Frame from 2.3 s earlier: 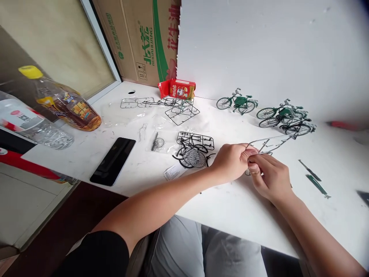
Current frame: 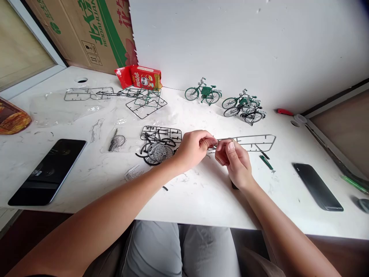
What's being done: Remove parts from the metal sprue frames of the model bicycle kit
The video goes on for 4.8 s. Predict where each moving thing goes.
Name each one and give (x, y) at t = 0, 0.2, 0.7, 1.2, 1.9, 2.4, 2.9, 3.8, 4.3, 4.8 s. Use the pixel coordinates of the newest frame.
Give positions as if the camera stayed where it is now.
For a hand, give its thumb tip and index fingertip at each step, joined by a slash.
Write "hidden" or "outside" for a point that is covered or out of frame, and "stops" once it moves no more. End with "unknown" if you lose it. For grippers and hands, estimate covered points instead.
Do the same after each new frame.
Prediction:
silver sprue frame: (245, 144) (245, 143) (235, 141) (229, 142) (215, 155) (213, 160) (209, 165) (211, 145) (213, 136) (218, 143)
left hand: (212, 138)/(216, 144) (215, 136)/(216, 143) (208, 130)/(208, 137) (218, 136)/(214, 143) (209, 141)/(215, 148) (204, 140)/(209, 146) (202, 135)/(206, 140) (225, 152)/(228, 151) (215, 151)/(216, 149) (213, 157)/(217, 137)
right hand: (227, 143)/(218, 152) (228, 139)/(218, 147) (214, 146)/(212, 135) (223, 142)/(218, 141) (225, 145)/(219, 151) (216, 146)/(215, 146) (207, 159)/(208, 149) (225, 149)/(231, 141) (213, 154)/(215, 148) (214, 155)/(213, 149)

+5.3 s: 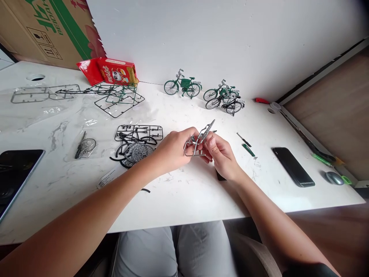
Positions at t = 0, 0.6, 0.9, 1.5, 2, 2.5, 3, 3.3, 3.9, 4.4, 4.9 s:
silver sprue frame: (199, 139) (200, 141) (201, 142) (204, 146) (204, 146) (214, 144) (191, 126) (199, 136) (194, 137) (193, 143) (195, 145)
left hand: (192, 149)/(198, 146) (188, 148)/(195, 150) (185, 153)/(195, 154) (187, 157)/(194, 159) (199, 161)/(196, 164) (218, 172)/(212, 139) (196, 114)/(203, 118) (197, 115)/(204, 121) (199, 123)/(198, 133) (200, 122)/(199, 134) (206, 125)/(202, 140)
right hand: (211, 138)/(204, 151) (206, 138)/(206, 154) (207, 140)/(214, 157) (204, 141)/(215, 156) (205, 143)/(216, 158) (224, 126)/(225, 149) (197, 116)/(219, 136) (203, 122)/(221, 138) (194, 131)/(204, 138) (195, 131)/(202, 138) (201, 129)/(206, 139)

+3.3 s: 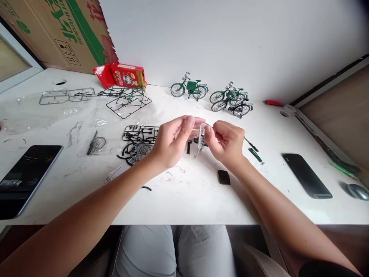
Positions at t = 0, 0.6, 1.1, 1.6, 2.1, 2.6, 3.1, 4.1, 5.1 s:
silver sprue frame: (199, 138) (196, 139) (194, 145) (196, 148) (200, 153) (198, 149) (200, 142) (198, 154) (202, 166)
left hand: (197, 118)/(205, 124) (199, 126)/(200, 136) (201, 125)/(201, 136) (207, 128)/(203, 143) (208, 132)/(204, 149) (205, 123)/(201, 143) (198, 132)/(192, 137) (201, 138)/(199, 142) (209, 151)/(202, 146)
right hand: (205, 125)/(222, 141) (196, 133)/(206, 141) (197, 134)/(204, 141) (202, 132)/(208, 142) (211, 131)/(207, 145) (197, 135)/(207, 144) (184, 148)/(198, 146) (228, 124)/(222, 151) (221, 123)/(216, 150)

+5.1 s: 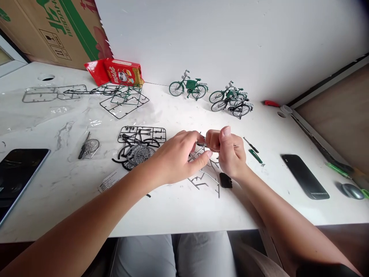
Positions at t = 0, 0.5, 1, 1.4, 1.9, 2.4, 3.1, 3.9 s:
silver sprue frame: (205, 171) (210, 171) (212, 168) (218, 177) (215, 175) (209, 151) (195, 139) (113, 92)
left hand: (213, 155)/(204, 149) (210, 155)/(202, 158) (207, 150)/(197, 160) (214, 154)/(195, 168) (218, 161)/(197, 172) (188, 125)/(180, 153) (185, 127)/(164, 147) (112, 95)/(108, 89)
right hand: (227, 126)/(220, 154) (230, 122)/(229, 154) (223, 118)/(230, 148) (224, 119)/(229, 147) (236, 109)/(242, 137) (205, 131)/(211, 137) (216, 129)/(210, 142) (206, 134)/(203, 144)

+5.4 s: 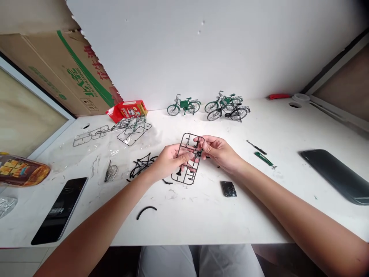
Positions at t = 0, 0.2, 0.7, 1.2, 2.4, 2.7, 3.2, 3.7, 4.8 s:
black sprue frame: (187, 158) (186, 160) (189, 163) (188, 166) (188, 161) stops
left hand: (197, 152)/(195, 151) (195, 156)/(194, 153) (198, 157)/(197, 156) (199, 159)/(197, 162) (193, 158)/(194, 154) (193, 158)/(194, 155) (194, 158)/(194, 156) (194, 157)/(194, 154) (192, 157)/(192, 154)
right hand: (200, 143)/(194, 142) (196, 147)/(196, 146) (195, 145)/(195, 144) (193, 150)/(193, 152) (195, 147)/(194, 147) (195, 147)/(195, 145) (194, 148)/(195, 140) (196, 145)/(191, 141) (195, 148)/(200, 139)

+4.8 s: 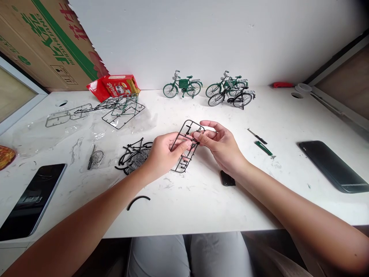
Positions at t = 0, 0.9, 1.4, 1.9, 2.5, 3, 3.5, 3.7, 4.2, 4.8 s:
black sprue frame: (186, 146) (187, 147) (187, 148) (190, 151) (189, 151) (189, 157) (190, 157) (190, 156) (189, 153) (188, 152)
left hand: (193, 143)/(192, 139) (193, 144)/(193, 141) (194, 145)/(193, 143) (196, 148)/(194, 148) (197, 149)/(194, 147) (200, 153)/(199, 150) (200, 153)/(197, 153) (200, 152)/(197, 152) (197, 150)/(194, 149) (195, 149)/(194, 149)
right hand: (197, 132)/(201, 123) (195, 134)/(197, 121) (195, 135)/(195, 124) (196, 137)/(199, 120) (195, 134)/(197, 133) (196, 139)/(196, 138) (196, 134)/(200, 142) (195, 133)/(200, 137) (196, 137)/(202, 128) (195, 135)/(197, 135)

